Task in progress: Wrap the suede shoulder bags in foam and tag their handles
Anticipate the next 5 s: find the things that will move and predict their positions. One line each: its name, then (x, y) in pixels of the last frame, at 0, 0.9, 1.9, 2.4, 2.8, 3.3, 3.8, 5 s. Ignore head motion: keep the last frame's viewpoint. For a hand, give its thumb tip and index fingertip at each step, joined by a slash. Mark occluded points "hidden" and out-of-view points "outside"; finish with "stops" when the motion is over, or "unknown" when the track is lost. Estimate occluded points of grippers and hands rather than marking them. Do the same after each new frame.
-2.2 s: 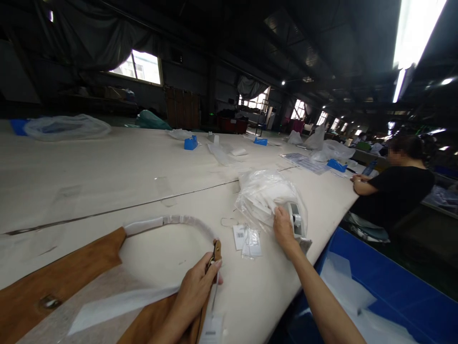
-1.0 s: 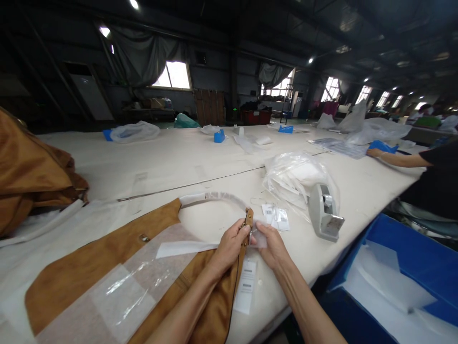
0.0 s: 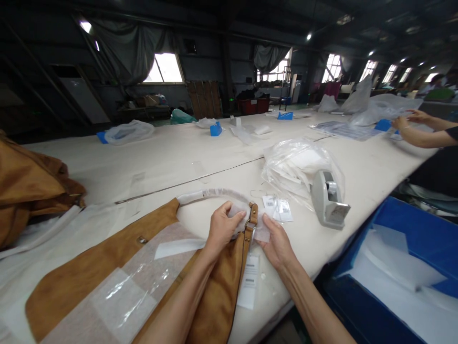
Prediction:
tan suede shoulder bag: (147, 287) (149, 275) (153, 264) (156, 261) (147, 269) (143, 271) (150, 268) (188, 235)
small white foam sheet: (254, 225) (254, 221) (240, 218) (241, 220) (242, 224) (242, 223) (248, 230) (262, 231)
left hand: (246, 213)/(236, 218) (250, 218)/(243, 219) (242, 216)/(244, 213) unknown
right hand: (262, 214)/(258, 213) (256, 219)/(255, 213) (252, 212)/(246, 214) (244, 216)/(242, 222) (242, 219)/(240, 226) (251, 216)/(250, 222) (248, 213)/(249, 225) (343, 190)/(344, 196)

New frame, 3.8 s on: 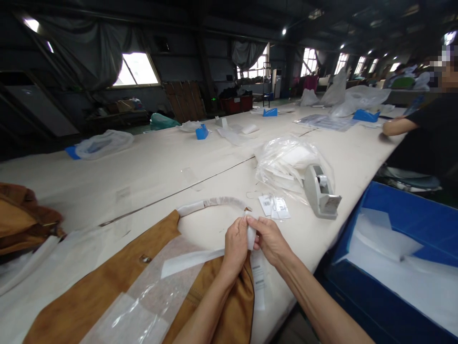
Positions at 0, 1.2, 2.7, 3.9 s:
tan suede shoulder bag: (154, 291) (190, 249) (162, 294) (163, 291)
small white foam sheet: (250, 234) (264, 232) stops
strip of clear tape: hidden (333, 186) (298, 231) (268, 235)
left hand: (246, 216)/(250, 229) (264, 229)/(260, 241) (263, 231)/(261, 241) (260, 229)/(260, 241)
right hand: (248, 217)/(251, 228) (334, 183)/(335, 188) (304, 231)/(308, 237) (270, 236)/(275, 241)

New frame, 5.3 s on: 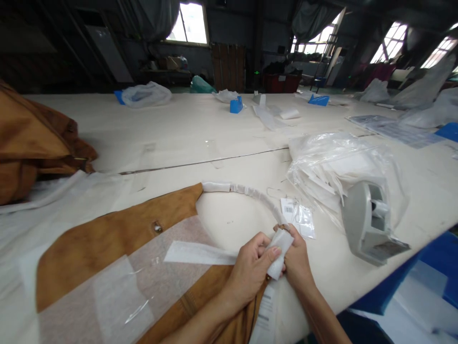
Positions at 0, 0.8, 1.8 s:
tan suede shoulder bag: (150, 282) outside outside
small white foam sheet: (279, 252) (264, 233) (264, 233)
left hand: (280, 248)/(273, 256) (258, 204)/(252, 218) (175, 327)/(188, 280)
right hand: (272, 240)/(276, 233) (300, 292)/(297, 277) outside/(207, 317)

